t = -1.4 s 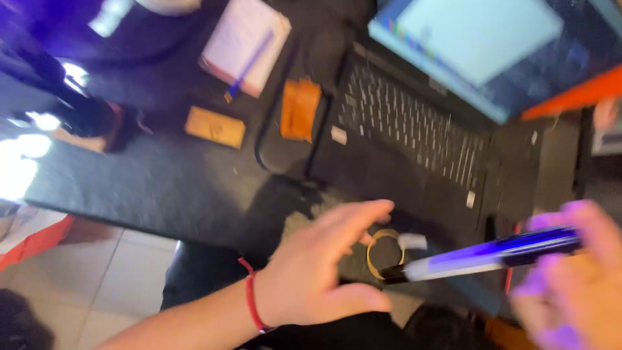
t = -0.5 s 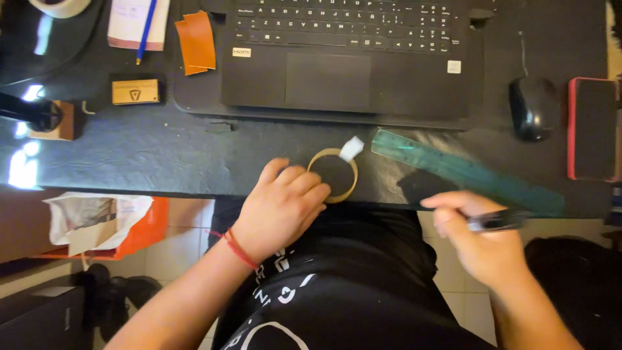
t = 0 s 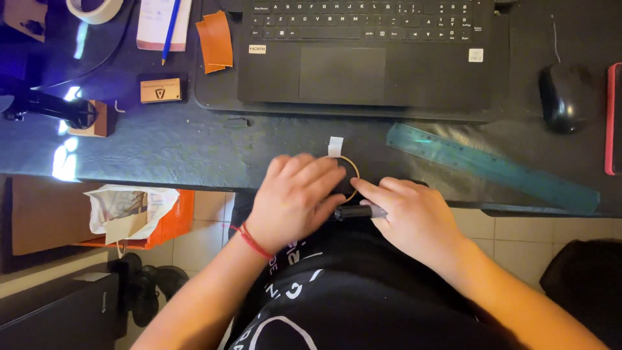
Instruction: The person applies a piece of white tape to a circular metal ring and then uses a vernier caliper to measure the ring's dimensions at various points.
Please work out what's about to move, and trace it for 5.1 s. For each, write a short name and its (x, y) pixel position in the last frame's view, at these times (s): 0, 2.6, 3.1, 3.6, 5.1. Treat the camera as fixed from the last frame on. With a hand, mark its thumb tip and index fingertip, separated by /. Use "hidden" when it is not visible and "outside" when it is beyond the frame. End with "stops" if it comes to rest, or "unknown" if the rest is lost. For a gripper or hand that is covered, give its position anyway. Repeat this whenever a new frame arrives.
black and white marker: (367, 211) (513, 208) (475, 181) (444, 159) (439, 163)
gold metal ring with white tape: (336, 180) (323, 176) stops
translucent teal ruler: (491, 168) (546, 191) hidden hidden hidden
dark gray plastic caliper case: hidden hidden outside (107, 185) (214, 166)
small dark green rectangular piece: (236, 122) (236, 122) (236, 122) (236, 122) (237, 88)
right hand: (368, 202)/(358, 185) (507, 209)/(514, 197) unknown

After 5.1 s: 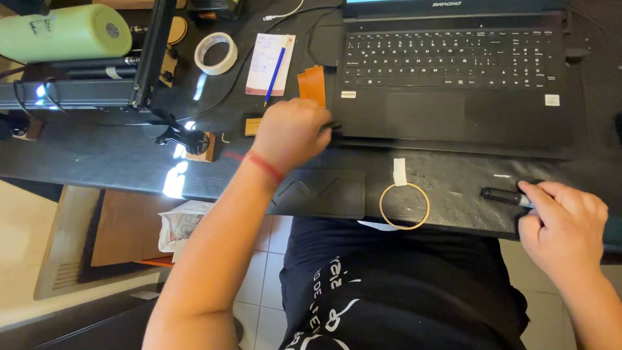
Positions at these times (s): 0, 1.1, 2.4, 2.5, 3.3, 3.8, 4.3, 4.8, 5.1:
dark gray plastic caliper case: (306, 192) (300, 188) (293, 188) (294, 184) (295, 170) (292, 167) (297, 176) (287, 166) (287, 166)
small dark green rectangular piece: (332, 126) (349, 118) stops
steel vernier caliper: hidden hidden (249, 183) (249, 183) (315, 165) (303, 169) (230, 231) (359, 271) (438, 268)
left hand: (324, 128)/(313, 132) (281, 215)/(288, 181) (276, 200)/(235, 158) (275, 194)/(227, 156) (269, 169)/(264, 166) (266, 178)/(259, 168) (205, 241)/(194, 236) (332, 265)/(321, 285) (425, 281)/(431, 256)
right hand: (543, 219)/(523, 187) (337, 219)/(318, 191) (335, 193)/(328, 172) (338, 174)/(330, 158) (341, 144)/(336, 134) (338, 146)/(332, 129) (350, 181)/(334, 157) (393, 310)/(375, 253) (453, 286)/(440, 267)

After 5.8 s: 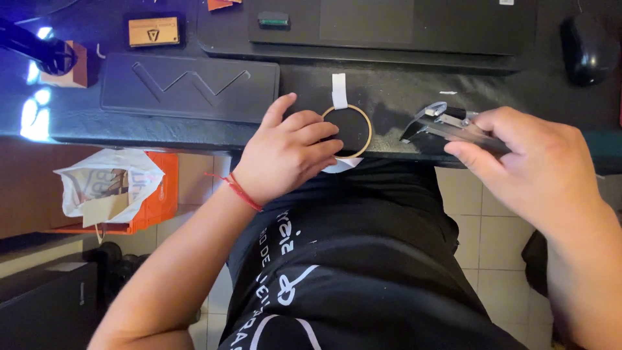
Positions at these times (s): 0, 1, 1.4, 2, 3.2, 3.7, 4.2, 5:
steel vernier caliper: (471, 133) (456, 142) (386, 113) (380, 114) (403, 112) (400, 112) stops
left hand: (340, 157)/(338, 146) (309, 130)/(322, 129) (335, 128)/(327, 107) (335, 120)/(332, 118) (307, 110)/(300, 110) (310, 110)/(302, 110) stops
right hand: (456, 148)/(476, 137) (438, 155)/(452, 148) (379, 124)/(399, 118) (372, 127)/(394, 115) (412, 120)/(431, 118) (408, 120)/(429, 118) stops

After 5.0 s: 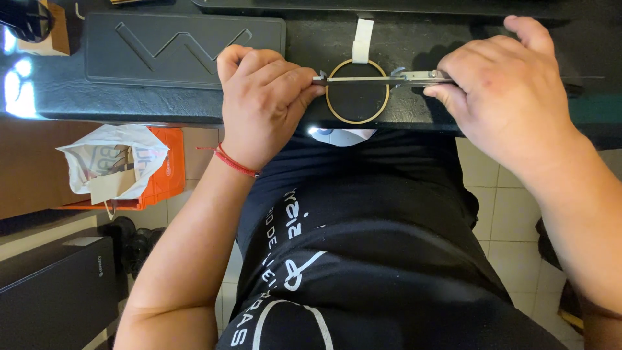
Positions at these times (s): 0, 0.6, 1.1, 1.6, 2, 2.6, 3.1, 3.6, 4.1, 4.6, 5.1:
gold metal ring with white tape: (358, 91) (358, 91) (358, 91) (358, 91) (358, 91) (358, 91) (358, 91) (370, 96) stops
steel vernier caliper: (423, 77) (423, 77) (426, 72) (420, 58) (421, 57) (426, 111) (430, 117) (437, 95) (443, 84) (434, 88) (438, 87)
left hand: (325, 79)/(312, 78) (325, 78)/(314, 81) (323, 76)/(312, 79) (318, 66)/(309, 74) (319, 65)/(311, 72) (318, 100)/(321, 100) (341, 145)/(341, 145) (348, 127)/(354, 116) (350, 122)/(354, 117) (338, 127)/(354, 122) (354, 124)/(356, 117)
right hand: (432, 89)/(454, 83) (432, 87)/(454, 85) (429, 87)/(451, 76) (432, 75)/(436, 44) (431, 72)/(436, 41) (442, 99)/(449, 104) (453, 113)/(446, 110) (444, 106)/(449, 94) (461, 91)/(461, 84) (453, 92)/(449, 87) (454, 95)/(454, 87)

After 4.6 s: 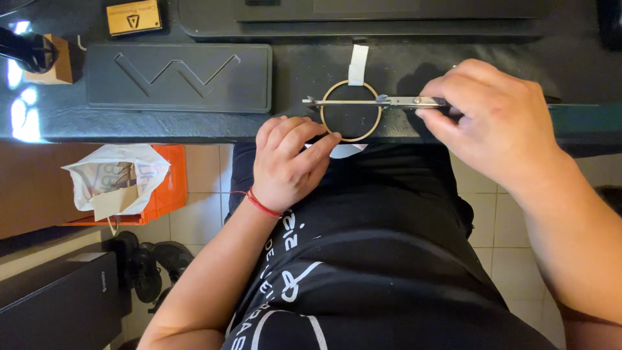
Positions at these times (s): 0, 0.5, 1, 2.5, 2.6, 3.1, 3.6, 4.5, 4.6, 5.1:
steel vernier caliper: (413, 102) (417, 101) (417, 104) (409, 108) (410, 108) (422, 97) (427, 117) (408, 108) (404, 106) (411, 108)
left hand: (322, 141)/(337, 136) (338, 139)/(338, 132) (343, 134)/(338, 130) (345, 140)/(367, 129) (346, 143)/(367, 129) (351, 145)/(362, 132) (296, 110)/(304, 93) (331, 98)/(331, 95) (332, 97)/(328, 93) (327, 99)/(322, 96)
right hand: (431, 106)/(427, 101) (432, 108)/(432, 100) (433, 111)/(433, 102) (430, 107)/(427, 101) (429, 108)/(425, 100) (435, 103)/(440, 93) (439, 136)/(434, 112) (417, 118)/(435, 114) (413, 118)/(429, 110) (423, 119)/(435, 111)

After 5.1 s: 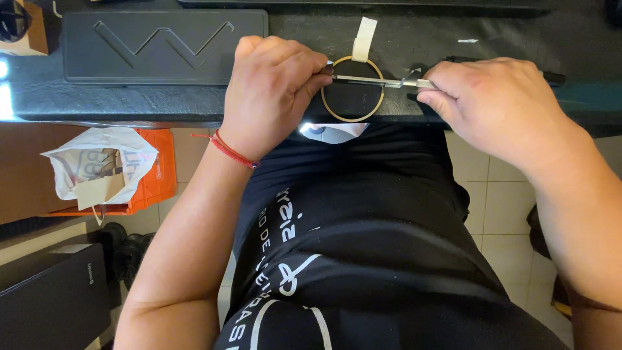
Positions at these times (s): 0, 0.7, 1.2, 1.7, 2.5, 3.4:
gold metal ring with white tape: (353, 88) (353, 88) (353, 88) (353, 88) (348, 85) (366, 49)
steel vernier caliper: (416, 84) (412, 83) (404, 83) (407, 83) (411, 84) (432, 79)
left hand: (329, 72)/(324, 68) (326, 70)/(321, 68) (324, 70)/(322, 70) (325, 68)/(321, 67) (323, 74)/(318, 77) (309, 91)/(327, 95)
right hand: (427, 97)/(439, 89) (421, 94)/(437, 89) (414, 93)/(430, 87) (421, 92)/(435, 90) (427, 93)/(430, 85) (461, 78)/(449, 62)

